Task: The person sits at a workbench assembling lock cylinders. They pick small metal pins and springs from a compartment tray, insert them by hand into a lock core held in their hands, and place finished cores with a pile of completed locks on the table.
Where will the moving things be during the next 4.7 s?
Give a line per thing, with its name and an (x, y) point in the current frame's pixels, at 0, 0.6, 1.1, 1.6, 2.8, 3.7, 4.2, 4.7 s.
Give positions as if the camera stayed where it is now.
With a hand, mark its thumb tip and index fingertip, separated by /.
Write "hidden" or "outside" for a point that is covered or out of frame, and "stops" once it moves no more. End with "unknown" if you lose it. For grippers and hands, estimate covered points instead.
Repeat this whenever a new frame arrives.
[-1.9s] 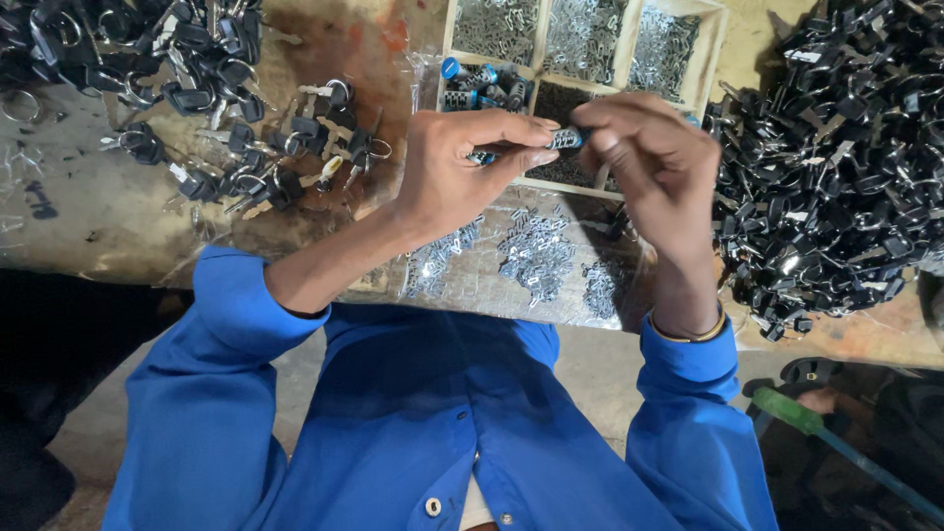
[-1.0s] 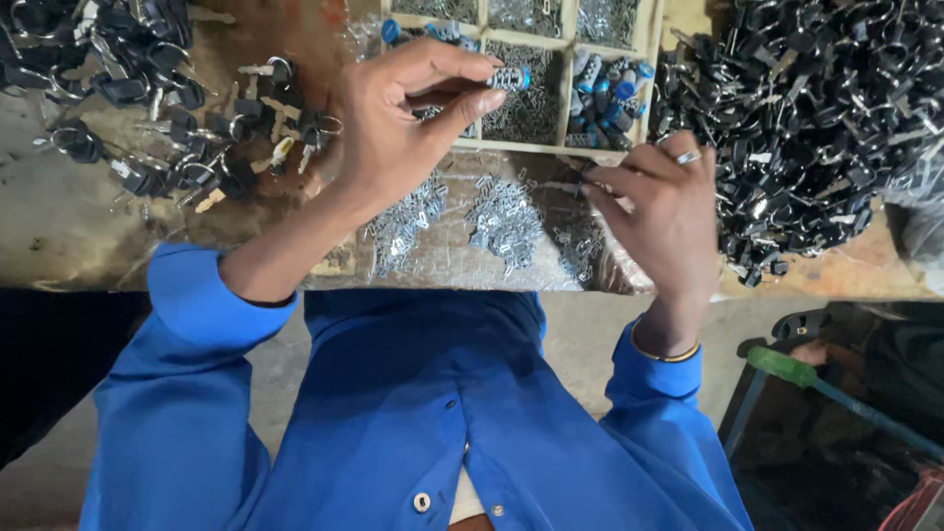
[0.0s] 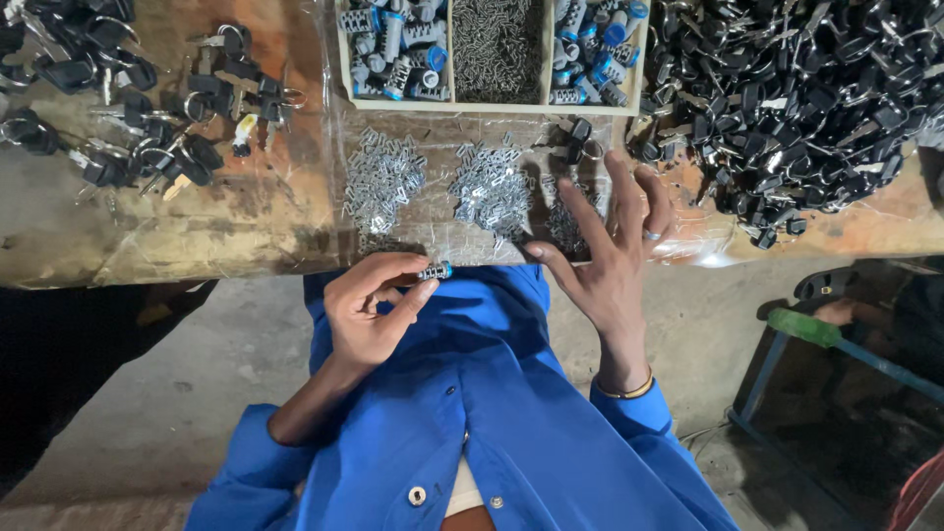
blue-capped metal lock core: (435, 271) (442, 267) (441, 264) (441, 262) (425, 266) (424, 265) (359, 273) (423, 271)
left hand: (429, 286)/(421, 260) (437, 281)/(426, 263) (436, 278)/(424, 261) (431, 277)/(422, 261) (421, 281)/(406, 267) (418, 282)/(408, 266) (357, 291)/(346, 279) (417, 290)/(406, 276)
right hand: (525, 244)/(560, 192) (530, 270)/(546, 244) (522, 277)/(527, 269) (463, 277)/(469, 252) (467, 277)/(466, 263) (433, 274)/(446, 269) (402, 290)/(388, 264) (480, 267)/(474, 258)

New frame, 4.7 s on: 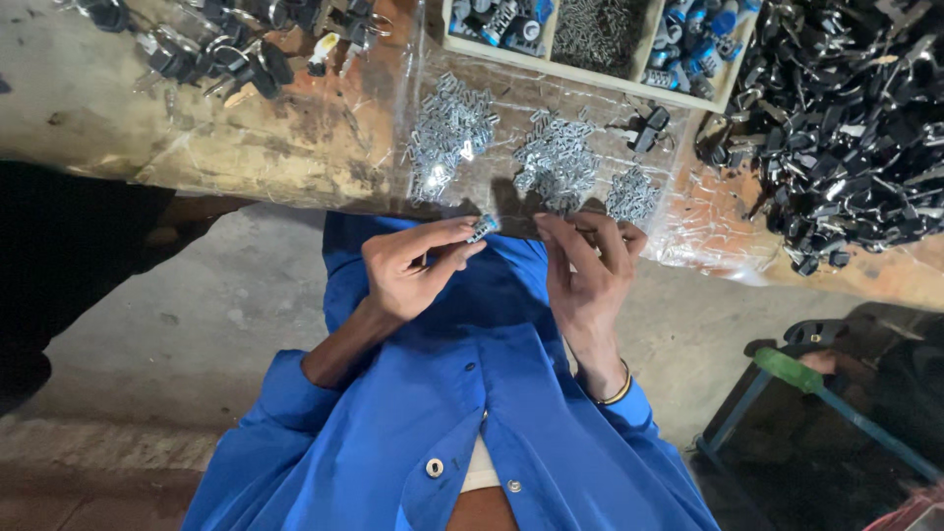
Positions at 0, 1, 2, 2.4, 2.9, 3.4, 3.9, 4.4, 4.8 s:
blue-capped metal lock core: (482, 227) (499, 241) (498, 234) (517, 254) (507, 244) (507, 239) (510, 239) (523, 251) (522, 252)
left hand: (472, 247)/(465, 229) (489, 257)/(485, 241) (489, 250)/(482, 232) (499, 269)/(503, 258) (495, 258)/(491, 241) (496, 255)/(492, 235) (489, 255)/(494, 237) (499, 266)/(508, 253) (498, 266)/(506, 253)
right hand: (542, 234)/(542, 222) (530, 252)/(542, 232) (518, 249)/(527, 245) (523, 272)/(533, 261) (583, 254)/(599, 239) (557, 274)/(559, 268) (513, 261)/(530, 240) (525, 278)/(533, 267) (523, 272)/(542, 262)

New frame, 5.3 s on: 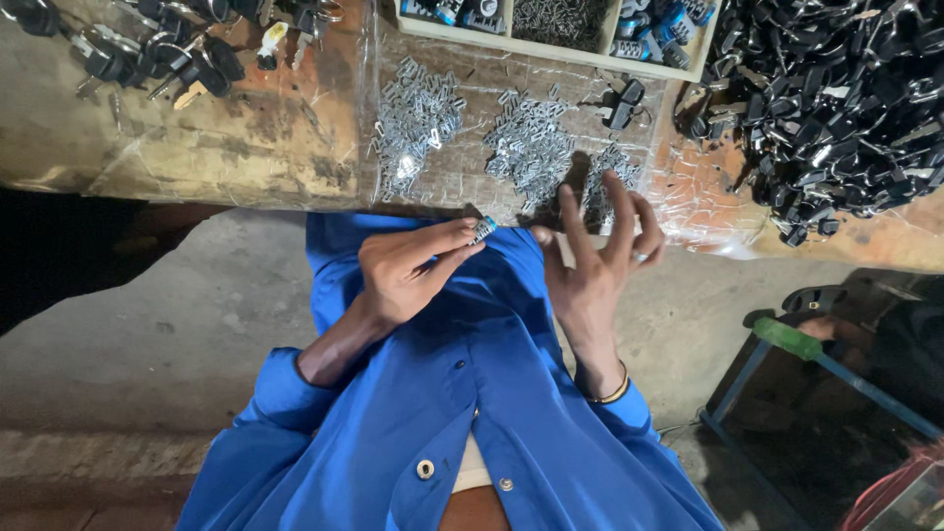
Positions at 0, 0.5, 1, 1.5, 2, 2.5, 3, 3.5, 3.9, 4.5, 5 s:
blue-capped metal lock core: (481, 230) (470, 221) (473, 218) (478, 219) (482, 250) (474, 230) (474, 226) (486, 269) hidden hidden hidden
black-headed keys on a ring: (624, 103) (624, 103) (624, 103) (624, 103) (624, 103) (645, 96) (538, 209) (534, 262) hidden hidden hidden
left hand: (473, 245)/(465, 227) (461, 240)/(453, 220) (468, 236)/(458, 217) (458, 239)/(461, 224) (474, 251)/(483, 238) (473, 230)/(475, 214) (474, 228)/(472, 211) (471, 265)/(470, 251) (484, 289)/(469, 261) (567, 150)/(572, 122) (645, 42)/(629, 16)
right hand: (531, 230)/(557, 196) (510, 237)/(526, 216) (513, 231)/(513, 228) (475, 244)/(493, 228) (596, 155)/(615, 134) (632, 129)/(668, 111) (543, 229)/(547, 206) (517, 284)/(518, 269) (899, 75)/outside (846, 109)/(851, 100) (764, 139)/(793, 95)

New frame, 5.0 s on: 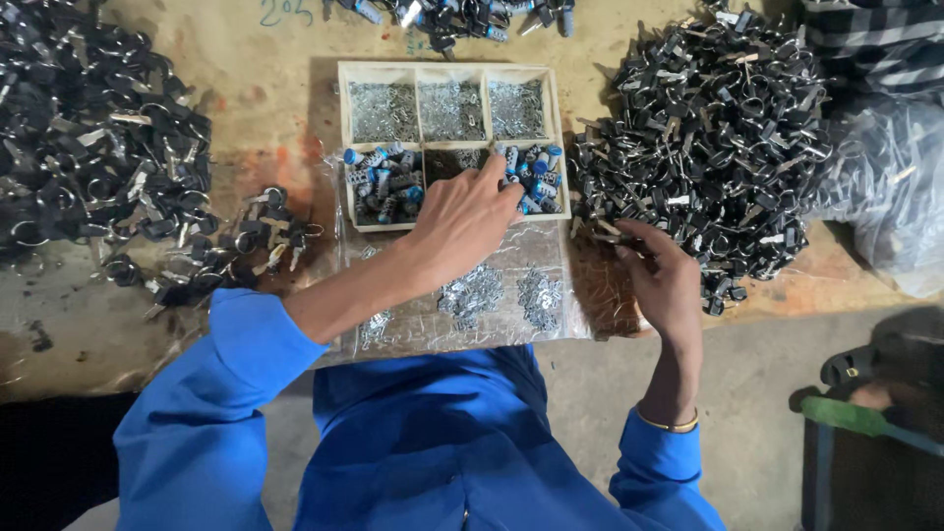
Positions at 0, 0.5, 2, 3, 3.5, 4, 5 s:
blue-capped metal lock core: hidden (506, 192) (426, 177) (426, 161) stops
black-headed keys on a ring: (621, 239) (602, 229) hidden hidden hidden hidden hidden
left hand: (512, 214)/(498, 202) (518, 225)/(501, 209) (426, 187)/(421, 166) (424, 174)/(418, 155) stops
right hand: (621, 251)/(625, 221) (600, 227)/(599, 205) (476, 197)/(477, 181) (440, 154)/(434, 149) (443, 152)/(440, 142) (437, 156)/(431, 153) (434, 160)/(433, 149)

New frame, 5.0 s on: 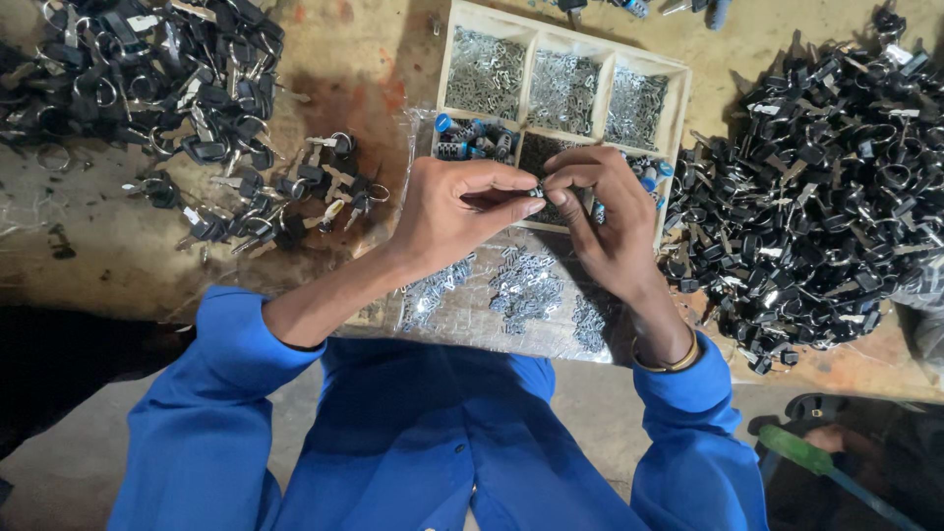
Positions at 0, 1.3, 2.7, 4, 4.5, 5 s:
blue-capped metal lock core: (537, 192) (545, 185) (539, 186) (545, 194) (532, 237) (396, 323)
left hand: (533, 205)/(534, 181) (524, 192)/(534, 167) (524, 199)/(529, 180) (525, 203)/(530, 185) (506, 246)/(508, 226) (385, 337)/(372, 318)
right hand: (551, 190)/(557, 181) (562, 184)/(560, 170) (559, 201)/(560, 183) (622, 237)/(628, 219) (558, 326)/(576, 320) (441, 375)/(438, 355)

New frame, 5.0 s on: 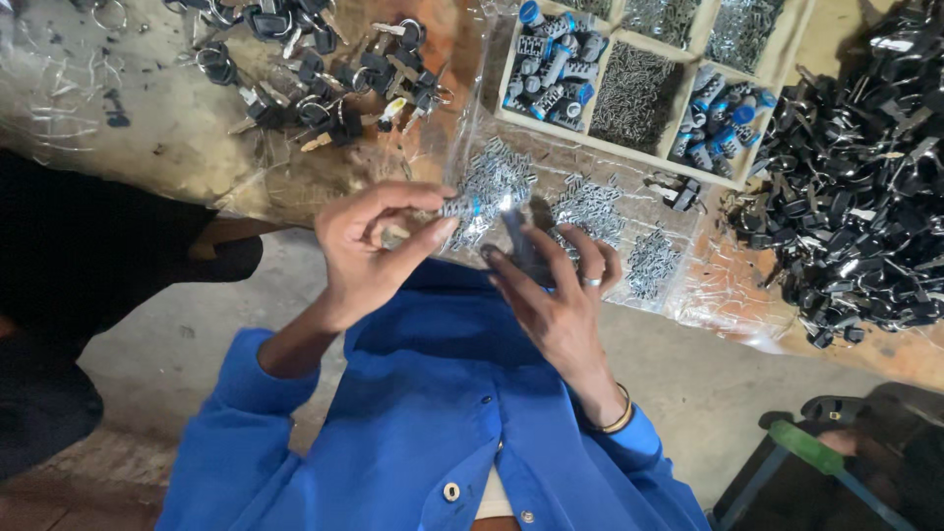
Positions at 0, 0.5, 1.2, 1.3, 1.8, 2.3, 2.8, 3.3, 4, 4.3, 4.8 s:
blue-capped metal lock core: (462, 208) (483, 264) (490, 264) (491, 264) (486, 263) (447, 273) (434, 269) (486, 277) (544, 325) (529, 303) (527, 288)
left hand: (448, 222)/(438, 198) (473, 278)/(470, 260) (477, 279)/(475, 261) (476, 280)/(475, 261) (471, 279)/(473, 266) (435, 287)/(432, 277) (427, 285)/(418, 271) (472, 294)/(472, 281) (530, 332)/(531, 318) (519, 314)/(515, 299) (516, 299)/(512, 283)
right hand: (493, 283)/(495, 257) (547, 271)/(542, 257) (508, 283)/(519, 261) (504, 280)/(521, 255) (494, 279)/(501, 275) (459, 292)/(453, 278) (479, 279)/(475, 269) (495, 295)/(509, 283) (573, 345)/(578, 335) (622, 294)/(653, 269) (606, 319)/(621, 308)

